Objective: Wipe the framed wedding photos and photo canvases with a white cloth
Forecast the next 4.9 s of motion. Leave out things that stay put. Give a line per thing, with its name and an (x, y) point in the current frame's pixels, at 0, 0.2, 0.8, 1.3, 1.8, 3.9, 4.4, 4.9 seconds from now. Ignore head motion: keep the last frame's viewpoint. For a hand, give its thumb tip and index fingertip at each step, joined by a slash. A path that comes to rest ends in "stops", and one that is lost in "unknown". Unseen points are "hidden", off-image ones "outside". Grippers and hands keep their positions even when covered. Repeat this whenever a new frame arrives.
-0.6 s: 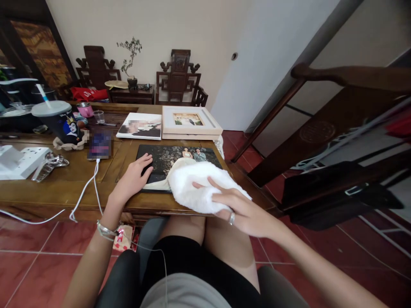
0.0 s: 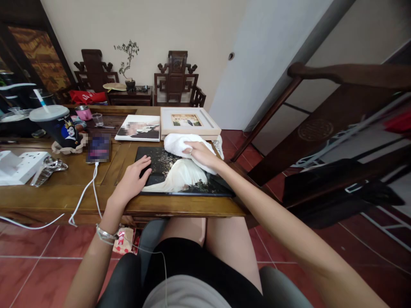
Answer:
white cloth: (189, 149) (190, 170) (179, 153) (183, 177) (192, 161) (214, 184) (207, 149) (220, 190)
right hand: (184, 151)/(181, 154) (188, 180)/(187, 187) (173, 156)/(172, 161) (181, 195)/(173, 200) (182, 165)/(176, 168) (219, 201)/(218, 203) (208, 149)/(206, 152) (231, 211)/(234, 216)

